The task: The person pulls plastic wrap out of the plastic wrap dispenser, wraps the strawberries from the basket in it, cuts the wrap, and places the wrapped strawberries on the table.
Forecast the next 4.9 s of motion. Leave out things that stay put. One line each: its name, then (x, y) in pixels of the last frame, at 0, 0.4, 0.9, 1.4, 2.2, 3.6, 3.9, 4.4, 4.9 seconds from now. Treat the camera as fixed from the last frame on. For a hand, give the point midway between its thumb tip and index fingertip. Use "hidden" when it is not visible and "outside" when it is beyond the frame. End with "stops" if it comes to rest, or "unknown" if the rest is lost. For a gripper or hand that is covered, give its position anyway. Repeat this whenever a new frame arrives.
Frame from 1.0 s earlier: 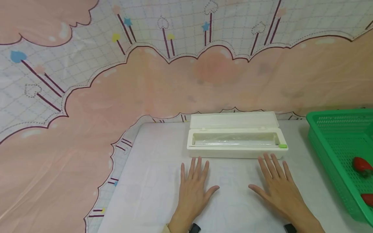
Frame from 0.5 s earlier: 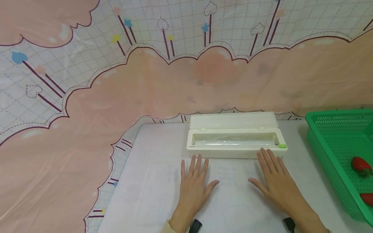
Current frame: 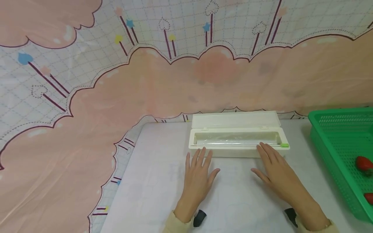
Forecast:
left hand: (211, 160) (211, 152) (210, 147) (209, 140) (210, 137) (208, 138) (207, 138) stops
right hand: (250, 158) (249, 151) (248, 145) (246, 139) (246, 137) (255, 131) (256, 133) (259, 133) (259, 134)

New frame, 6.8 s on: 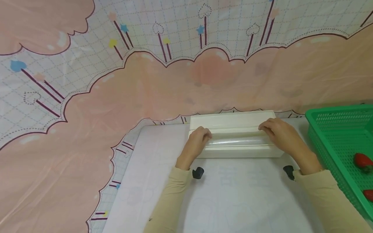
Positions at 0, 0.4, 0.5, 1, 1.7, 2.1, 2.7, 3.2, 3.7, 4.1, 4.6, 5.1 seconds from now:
right hand: (257, 130) (257, 130) (257, 130) (258, 128) (259, 129) (259, 130) (256, 126) (257, 126) (260, 125) stops

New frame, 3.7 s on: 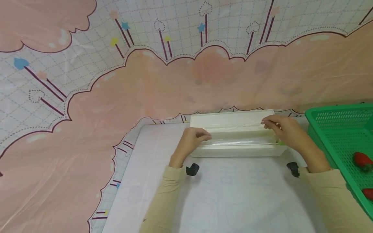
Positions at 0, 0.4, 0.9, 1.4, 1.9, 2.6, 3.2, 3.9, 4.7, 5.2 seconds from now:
clear plastic wrap sheet: (236, 133) (236, 132) (236, 133) (237, 134) (237, 134) (236, 130) (237, 127) stops
left hand: (207, 137) (205, 133) (205, 139) (207, 141) (206, 145) (203, 132) (203, 127) (201, 122) (200, 125) (201, 128)
right hand: (260, 124) (262, 123) (263, 123) (261, 123) (261, 124) (263, 123) (266, 114) (270, 109) (271, 105) (268, 106)

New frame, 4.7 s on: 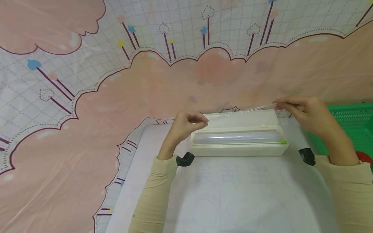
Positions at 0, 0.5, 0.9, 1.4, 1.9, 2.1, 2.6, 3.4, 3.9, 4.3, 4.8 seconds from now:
clear plastic wrap sheet: (240, 122) (239, 123) (239, 120) (238, 118) (238, 114) (238, 113) (238, 111) (239, 107) (239, 110) (240, 114) (240, 122)
left hand: (203, 124) (203, 127) (202, 120) (198, 114) (192, 104) (192, 103) (190, 100) (186, 94) (187, 98) (186, 101) (185, 114)
right hand: (272, 104) (268, 106) (269, 103) (274, 99) (275, 95) (276, 94) (279, 90) (286, 82) (285, 87) (291, 92) (291, 105)

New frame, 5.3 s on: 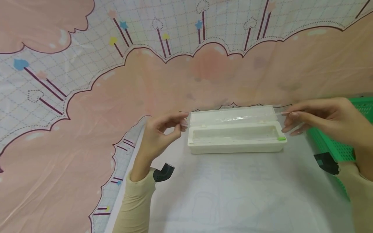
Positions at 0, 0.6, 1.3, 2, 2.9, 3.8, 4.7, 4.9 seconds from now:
clear plastic wrap sheet: (235, 127) (235, 138) (235, 153) (237, 164) (238, 170) (237, 174) (237, 177) (237, 178)
left hand: (179, 122) (185, 137) (189, 159) (193, 177) (199, 191) (198, 204) (199, 205) (200, 199)
right hand: (285, 115) (283, 131) (275, 153) (269, 170) (271, 190) (273, 202) (270, 200) (268, 197)

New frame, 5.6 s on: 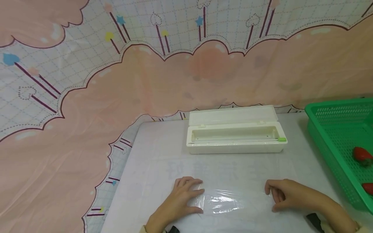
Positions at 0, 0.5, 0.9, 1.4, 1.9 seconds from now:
right hand: (266, 203) (266, 204) (267, 198) (278, 182) (293, 168)

